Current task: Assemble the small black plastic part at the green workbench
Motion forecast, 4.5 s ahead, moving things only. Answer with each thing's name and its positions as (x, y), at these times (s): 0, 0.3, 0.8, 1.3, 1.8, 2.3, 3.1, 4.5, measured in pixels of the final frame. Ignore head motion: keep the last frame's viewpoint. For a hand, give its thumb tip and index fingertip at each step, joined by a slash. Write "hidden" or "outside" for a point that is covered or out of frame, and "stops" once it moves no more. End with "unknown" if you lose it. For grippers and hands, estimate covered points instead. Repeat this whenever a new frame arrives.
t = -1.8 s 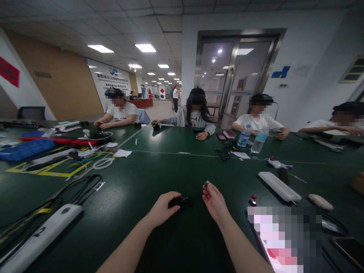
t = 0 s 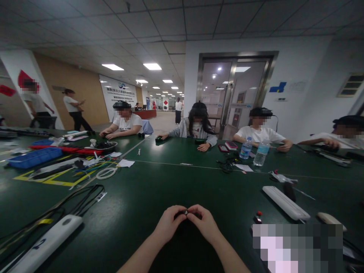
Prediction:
small black plastic part: (184, 215) (183, 218) (124, 211) (115, 211) stops
left hand: (185, 216)/(188, 213) (184, 221)/(187, 219) (120, 212)/(125, 209) (112, 215)/(114, 211) (111, 211)/(112, 209) (112, 213)/(113, 211) (112, 215)/(114, 212) (112, 215)/(115, 213)
right hand: (189, 214)/(187, 213) (195, 207)/(192, 208) stops

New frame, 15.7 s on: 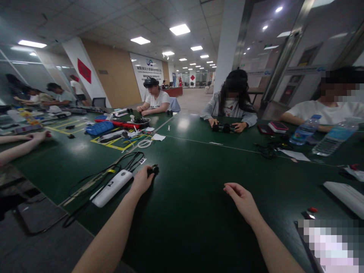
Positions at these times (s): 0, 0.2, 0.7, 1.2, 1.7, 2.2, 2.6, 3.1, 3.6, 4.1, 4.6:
small black plastic part: (154, 171) (153, 171) (152, 171) (161, 171) (214, 186) (214, 188) (212, 188) (212, 187) (212, 188) (211, 188) (214, 187)
small silver metal piece: hidden hidden hidden hidden hidden hidden (217, 188) (239, 179) (244, 179) (221, 184) (220, 184)
left hand: (153, 174)/(151, 168) (154, 173)/(152, 165) (153, 172)/(152, 166) (161, 175)/(158, 166) (212, 190)/(212, 175) (209, 192)/(211, 176) (210, 193)/(212, 176) (209, 192)/(211, 178) (210, 192)/(215, 183) (210, 193)/(216, 184) (219, 193)/(221, 187)
right hand: (228, 187)/(225, 186) (227, 187)/(224, 186) (227, 187)/(224, 185) (229, 186)/(226, 184) (244, 181)/(235, 179) (220, 197)/(217, 187) (219, 195)/(217, 190) (242, 181)/(240, 178) (247, 180)/(245, 178) (224, 187)/(221, 182) (221, 190)/(219, 182)

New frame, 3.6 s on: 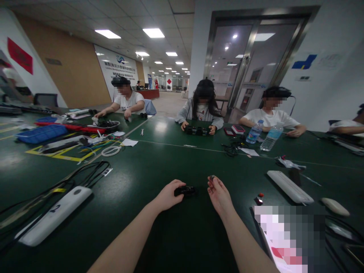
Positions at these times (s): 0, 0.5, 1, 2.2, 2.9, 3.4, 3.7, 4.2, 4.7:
small black plastic part: (185, 190) (184, 190) (186, 189) (127, 184) (128, 186) stops
small silver metal piece: (212, 177) (193, 186) (192, 186) hidden hidden hidden hidden hidden hidden
left hand: (183, 196)/(188, 186) (183, 197)/(188, 186) (191, 194)/(193, 188) (127, 186)/(127, 182) (126, 187)/(126, 181) (127, 187)/(127, 183) (127, 188)/(126, 183) (129, 193)/(130, 186) (129, 193)/(132, 186)
right hand: (215, 178)/(213, 176) (195, 187)/(193, 183) (193, 191)/(191, 184) (200, 186)/(198, 182) stops

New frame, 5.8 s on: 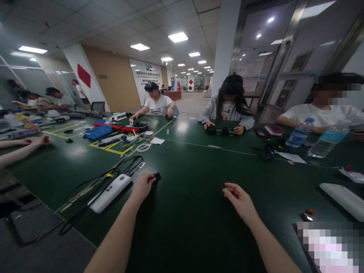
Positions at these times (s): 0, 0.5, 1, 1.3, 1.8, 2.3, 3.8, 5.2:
small black plastic part: (157, 177) (154, 176) (154, 176) (158, 174) (157, 174) (158, 174) (154, 176) (214, 193)
left hand: (154, 179)/(155, 179) (150, 176)/(150, 174) (146, 174)/(150, 172) (156, 174)/(157, 172) (154, 176)/(156, 174) (156, 177)/(156, 174) (149, 179)/(151, 167) (209, 198)/(210, 182)

